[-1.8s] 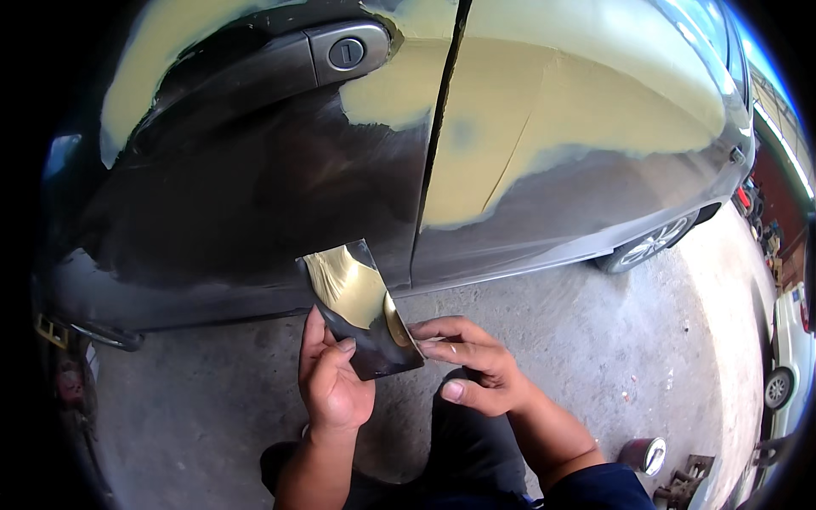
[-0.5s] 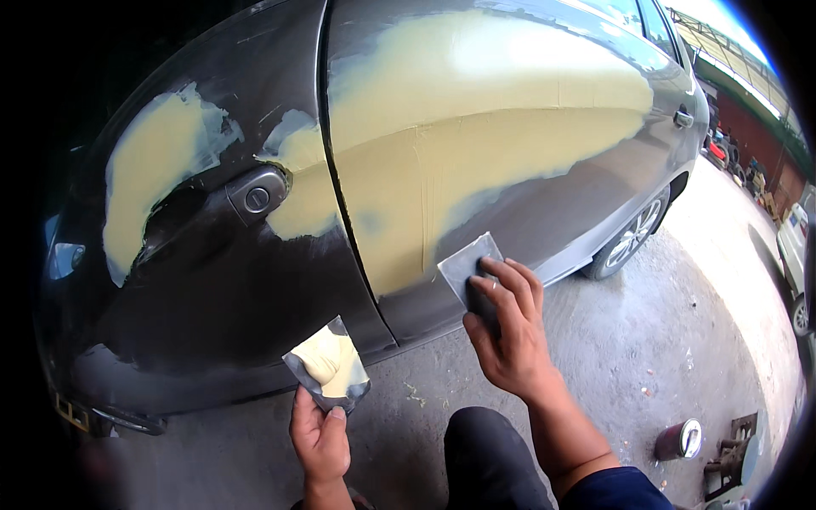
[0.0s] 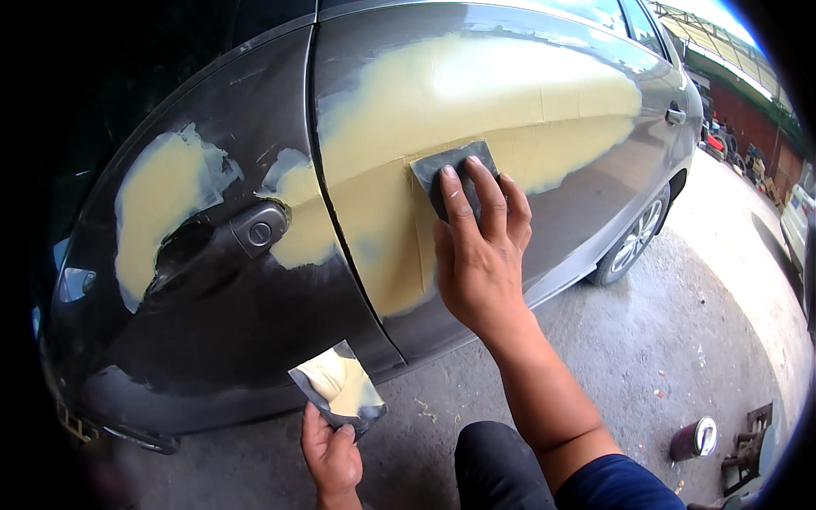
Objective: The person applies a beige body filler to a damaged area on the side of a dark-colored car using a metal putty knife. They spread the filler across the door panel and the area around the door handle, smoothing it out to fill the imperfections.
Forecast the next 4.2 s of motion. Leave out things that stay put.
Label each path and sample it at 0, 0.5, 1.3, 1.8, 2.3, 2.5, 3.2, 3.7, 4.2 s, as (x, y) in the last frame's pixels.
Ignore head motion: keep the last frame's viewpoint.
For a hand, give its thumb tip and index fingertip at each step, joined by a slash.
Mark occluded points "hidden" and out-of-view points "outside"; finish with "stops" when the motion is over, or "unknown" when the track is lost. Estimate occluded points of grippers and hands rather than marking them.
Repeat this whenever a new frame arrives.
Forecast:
rectangular metal putty spreader: (338, 389) (339, 388) (342, 388) (340, 385) (342, 381) (343, 381) (344, 381) (363, 388) (334, 389)
rectangular metal putty spreader: (459, 187) (445, 192) (440, 185) (440, 187) (443, 190) (444, 205) (446, 275) (448, 334) (434, 291)
right hand: (456, 233)/(447, 177) (443, 238)/(432, 183) (440, 231)/(428, 177) (436, 234)/(426, 182) (441, 236)/(430, 183) (448, 256)/(432, 201) (453, 309)/(436, 272) (452, 367)/(442, 330) (447, 334)/(427, 292)

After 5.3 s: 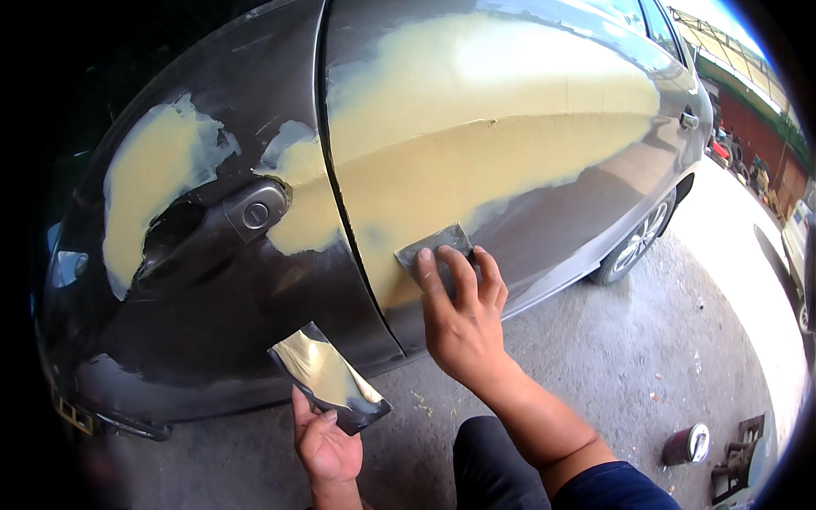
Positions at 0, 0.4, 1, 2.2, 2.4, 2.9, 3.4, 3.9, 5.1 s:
rectangular metal putty spreader: (329, 379) (335, 381) (339, 381) (347, 380) (369, 379) (421, 405) (408, 390) (357, 378) hidden
rectangular metal putty spreader: (439, 264) (476, 263) (509, 159) (467, 409) (442, 420) (484, 378) (471, 364) (540, 231) hidden
left hand: (331, 420)/(308, 361) (338, 422)/(313, 361) (341, 421)/(316, 361) (367, 426)/(327, 366) (392, 426)/(364, 371) (399, 420)/(404, 388) (398, 416)/(392, 376) (359, 415)/(338, 373) unknown
right hand: (443, 300)/(427, 255) (470, 302)/(465, 257) (504, 203)/(503, 148) (490, 415)/(469, 391) (455, 421)/(445, 395) (506, 393)/(490, 372) (473, 409)/(467, 372) (524, 269)/(538, 225) unknown

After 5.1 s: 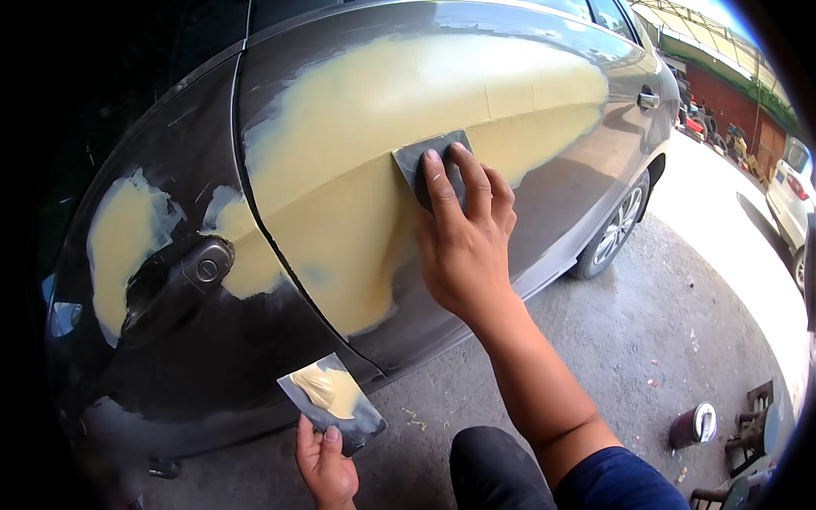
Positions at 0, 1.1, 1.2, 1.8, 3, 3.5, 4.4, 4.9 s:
rectangular metal putty spreader: hidden (330, 400) (330, 399) (331, 400) (324, 400) (328, 402) (313, 427) (117, 383)
rectangular metal putty spreader: hidden (417, 220) (419, 227) (426, 245) (378, 211) (415, 270) (461, 362) (403, 283)

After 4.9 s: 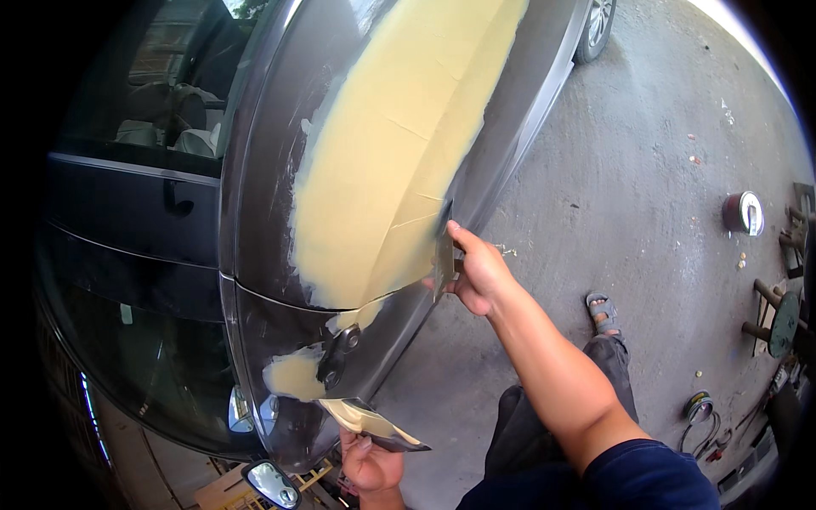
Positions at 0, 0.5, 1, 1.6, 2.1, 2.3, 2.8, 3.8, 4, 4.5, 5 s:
rectangular metal putty spreader: (372, 425) (342, 430) (321, 404) (346, 387) (422, 365) (437, 344) (454, 341) (448, 324) (445, 321) (441, 317) (439, 314)
rectangular metal putty spreader: (444, 252) (389, 286) (412, 355) (473, 322) (484, 246) (454, 244) (393, 248) (448, 191) (432, 193) (416, 210) (449, 216)
left hand: (365, 445)/(347, 407) (332, 447)/(317, 413) (318, 432)/(299, 388) (351, 414)/(325, 372) (423, 386)/(406, 355) (443, 365)/(423, 340) (464, 358)/(437, 341) (458, 341)/(428, 323) (455, 339)/(426, 321) (450, 334)/(423, 317) (448, 332)/(421, 314)
right hand: (451, 223)/(433, 231) (394, 252)/(371, 256) (414, 340)/(393, 319) (470, 331)/(470, 299) (489, 269)/(474, 239) (467, 254)/(438, 251) (420, 253)/(386, 262) (457, 207)/(435, 188) (444, 208)/(418, 191) (436, 223)/(403, 211) (463, 227)/(441, 218)

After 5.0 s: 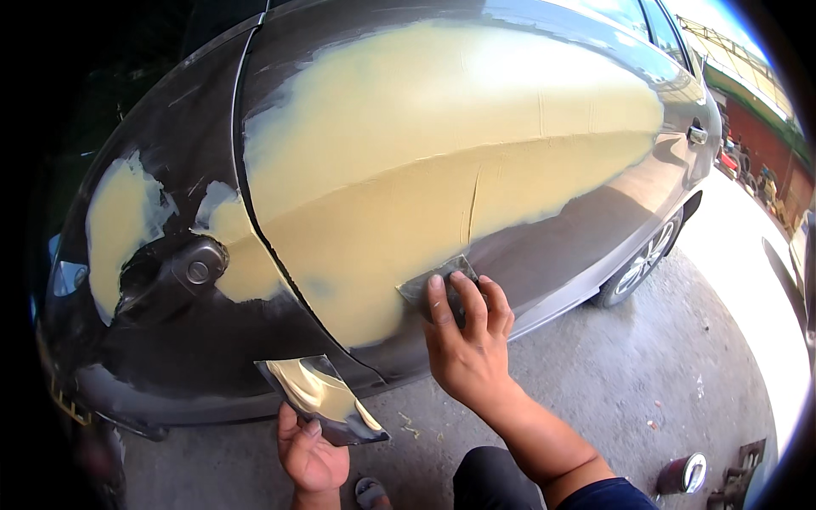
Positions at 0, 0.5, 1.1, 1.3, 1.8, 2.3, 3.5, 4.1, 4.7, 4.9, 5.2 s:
rectangular metal putty spreader: (321, 399) (325, 399) (381, 387) (380, 384) (450, 409) (513, 426) (429, 396) stops
rectangular metal putty spreader: (442, 291) (476, 245) (462, 394) (512, 409) (527, 422) (569, 383) (521, 186) (510, 194) (503, 181) (499, 193) (492, 237)
left hand: (313, 432)/(299, 378) (316, 432)/(302, 372) (377, 422)/(359, 366) (388, 426)/(361, 369) (468, 444)/(489, 413) (485, 437)/(500, 398) (413, 411)/(416, 386) stops
right hand: (441, 323)/(438, 281) (466, 285)/(475, 227) (487, 431)/(470, 403) (522, 425)/(504, 399) (545, 420)/(535, 379) (591, 408)/(567, 392) (511, 237)/(524, 170) (498, 238)/(508, 181) (495, 236)/(507, 170) (493, 243)/(498, 181) (487, 280)/(488, 231)

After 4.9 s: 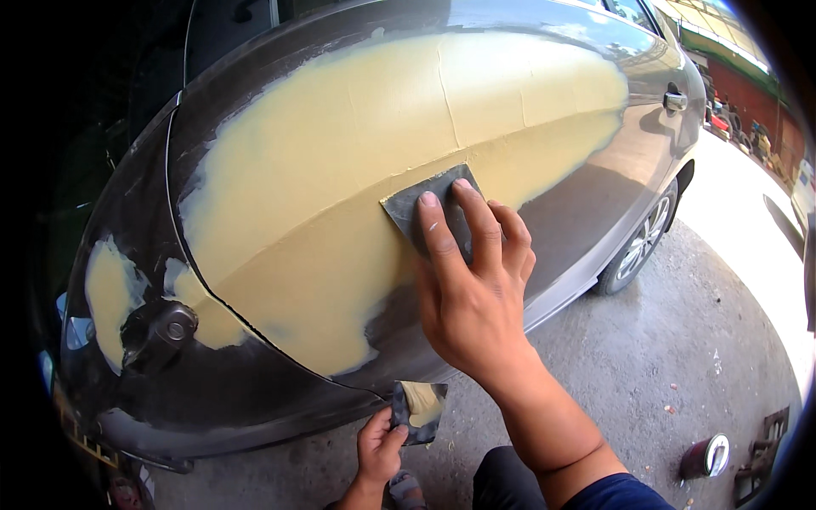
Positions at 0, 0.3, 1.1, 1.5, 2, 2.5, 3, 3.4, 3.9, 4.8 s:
rectangular metal putty spreader: (420, 412) (419, 414) (419, 415) (423, 414) (424, 416) (420, 418) (425, 417) (420, 414) (419, 421) (403, 420)
rectangular metal putty spreader: (435, 214) (441, 258) (488, 175) (491, 176) (482, 244) (534, 164) (533, 165) (512, 224) (488, 187) (439, 287)
right hand: (440, 265)/(428, 203) (445, 301)/(434, 253) (479, 226)/(485, 167) (484, 229)/(488, 173) (480, 286)/(477, 240) (523, 210)/(532, 154) (524, 215)/(530, 160) (510, 266)/(508, 218) (482, 242)/(486, 182) (435, 324)/(430, 277)

